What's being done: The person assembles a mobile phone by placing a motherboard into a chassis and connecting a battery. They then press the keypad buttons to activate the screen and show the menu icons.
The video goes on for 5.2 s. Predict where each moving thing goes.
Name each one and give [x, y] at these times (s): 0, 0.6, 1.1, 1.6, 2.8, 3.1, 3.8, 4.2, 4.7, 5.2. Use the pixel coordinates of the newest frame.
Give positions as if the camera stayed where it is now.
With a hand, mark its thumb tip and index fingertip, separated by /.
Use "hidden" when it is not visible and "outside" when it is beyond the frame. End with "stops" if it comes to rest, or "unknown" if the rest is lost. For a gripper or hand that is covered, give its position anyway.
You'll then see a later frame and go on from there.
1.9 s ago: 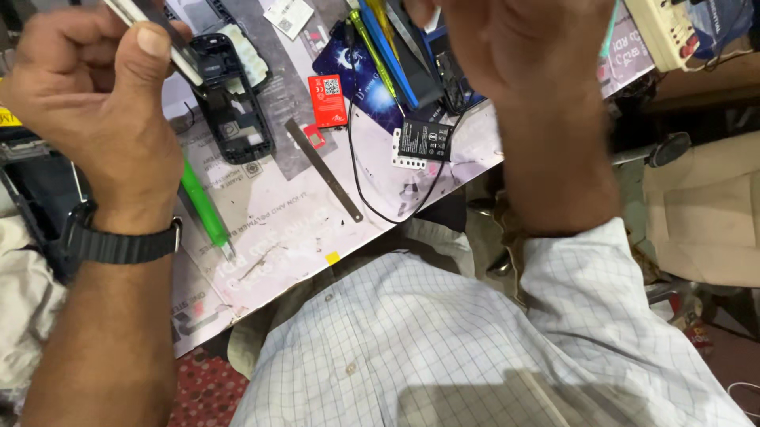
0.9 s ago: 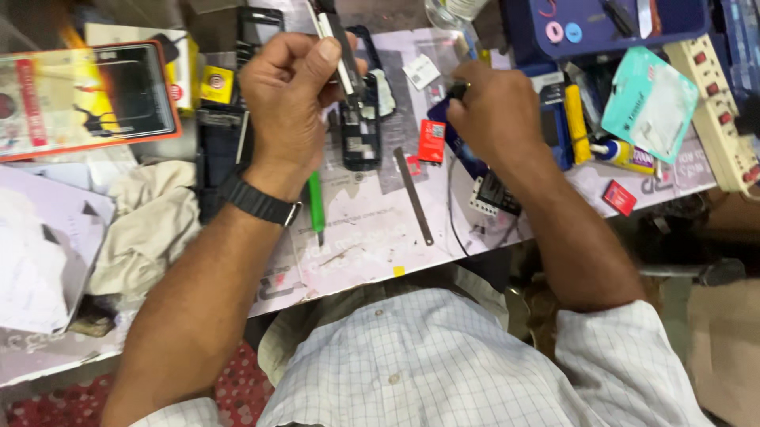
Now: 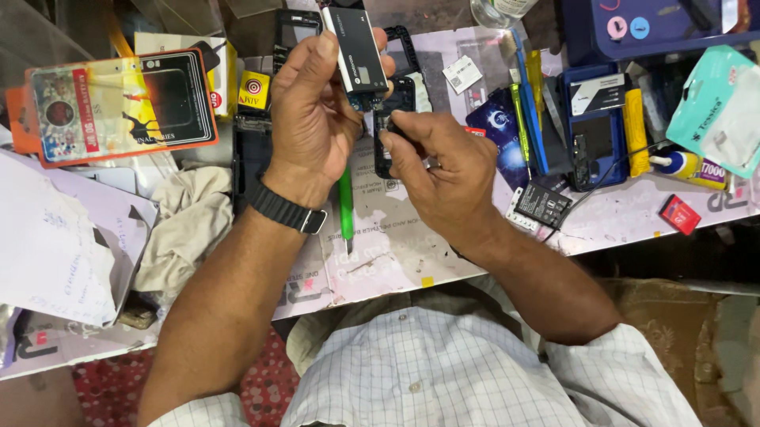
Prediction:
phone motherboard with screen: [354, 50] [358, 51] [356, 49] [361, 49] [366, 46] [367, 49] [378, 55] [380, 61] [390, 66] [394, 74]
black battery with white label side: [355, 50] [360, 53] [357, 51] [362, 52] [367, 49] [368, 51] [381, 63] [385, 72] [393, 76] [399, 84]
black charging cable: [549, 235] [551, 238] [453, 250] [454, 250] [456, 248] [456, 249] [454, 250] [457, 254] [459, 258] [457, 261]
left hand: [322, 39]/[351, 40] [323, 42]/[356, 42] [320, 40]/[354, 40] [327, 40]/[358, 41] [339, 45]/[353, 45] [343, 48]/[354, 49] [358, 59]/[369, 61] [359, 62]/[372, 67] [367, 63]/[381, 61] [375, 71]/[384, 76]
right hand: [388, 136]/[395, 119] [387, 140]/[402, 123] [402, 128]/[405, 123] [407, 120]/[409, 114] [415, 113]/[414, 108] [417, 113]/[416, 110] [407, 147]/[426, 81] [426, 125]/[426, 84] [417, 126]/[420, 88] [412, 126]/[437, 71]

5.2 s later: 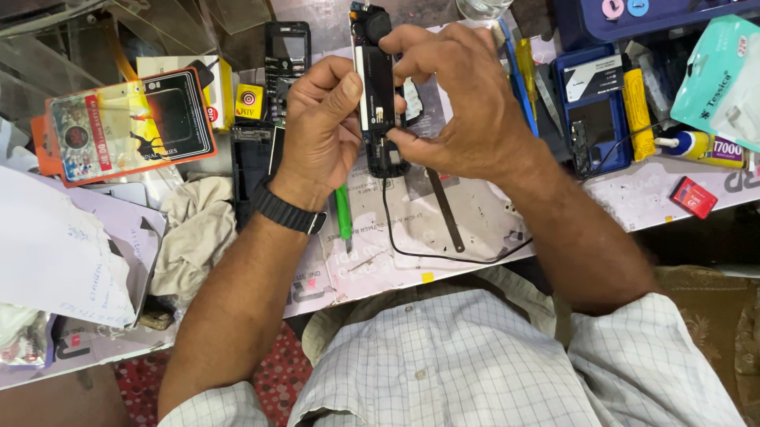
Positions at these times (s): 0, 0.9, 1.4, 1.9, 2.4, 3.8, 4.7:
phone motherboard with screen: [370, 78] [369, 59] [365, 64] [370, 65] [366, 64] [369, 68] [376, 77]
black battery with white label side: [376, 88] [377, 66] [386, 64] [391, 63] [388, 61] [391, 70] [396, 72]
black charging cable: [454, 259] [442, 254] [453, 266] [458, 269] [456, 269] [454, 273] [452, 275]
left hand: [351, 77]/[363, 81] [354, 73]/[368, 70] [360, 81]/[353, 77] [360, 78]/[348, 79] [356, 76]/[340, 79] [367, 80]/[338, 77] [378, 86]/[349, 83]
right hand: [395, 127]/[408, 72] [385, 123]/[428, 58] [385, 122]/[420, 47] [387, 119]/[420, 43] [383, 121]/[417, 48] [422, 74]/[394, 46] [392, 93]/[384, 93]

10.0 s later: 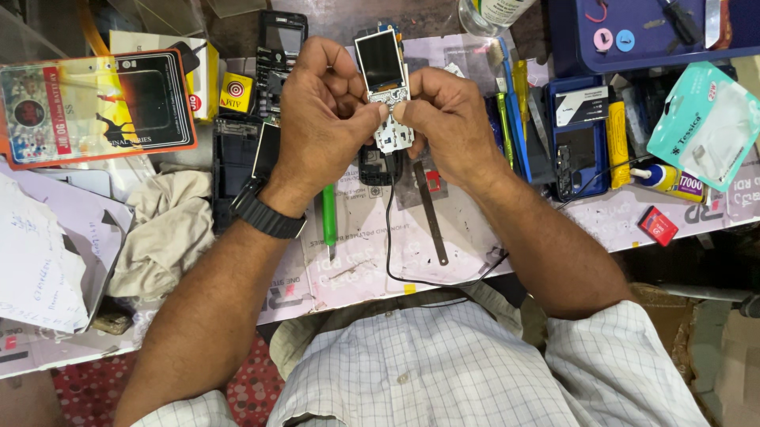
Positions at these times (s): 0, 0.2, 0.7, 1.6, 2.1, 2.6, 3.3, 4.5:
black charging cable: [444, 285] [444, 285] [444, 285] [444, 285] [443, 285] [443, 285] [442, 286] [433, 257]

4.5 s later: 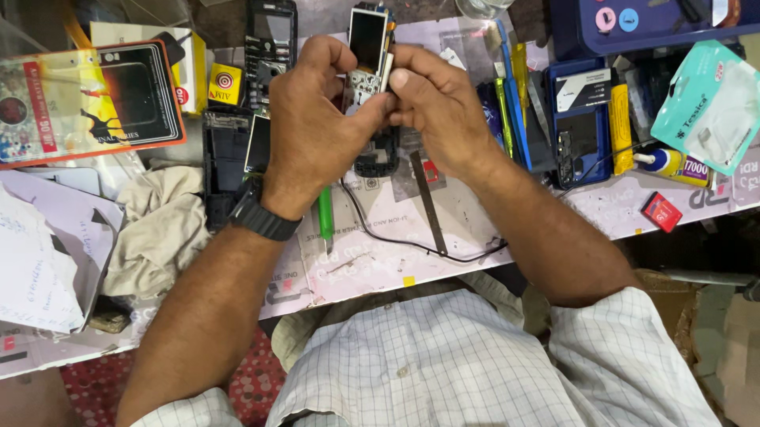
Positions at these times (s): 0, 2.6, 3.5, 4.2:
phone motherboard with screen: [368, 69] [387, 51] [384, 69] [377, 85]
black battery with white label side: [387, 74] [449, 113] stops
black and white striped battery: [584, 89] [584, 89] [622, 102] [422, 89]
black charging cable: [430, 250] [454, 250] [441, 259] [426, 282]
left hand: [387, 93]/[354, 74] [384, 78]/[369, 61] [382, 87]/[373, 64] [369, 101]/[371, 78]

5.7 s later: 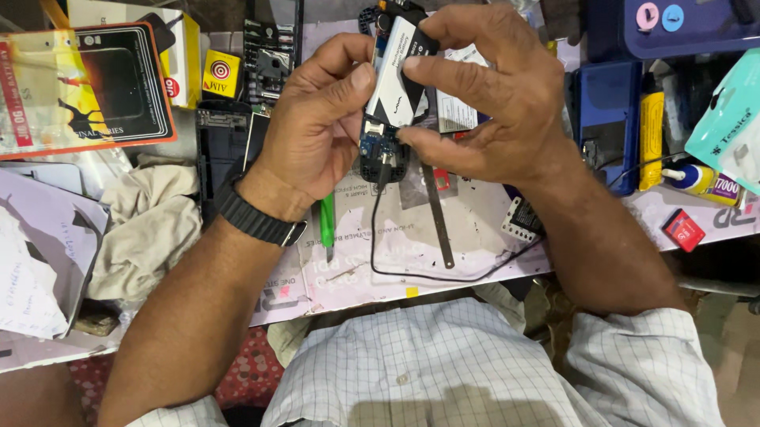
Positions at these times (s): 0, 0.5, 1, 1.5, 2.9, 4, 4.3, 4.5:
right hand: [408, 126]/[416, 65] [409, 127]/[425, 66] [403, 132]/[410, 68] [397, 144]/[408, 75] [403, 137]/[429, 66] [405, 139]/[419, 71] stops

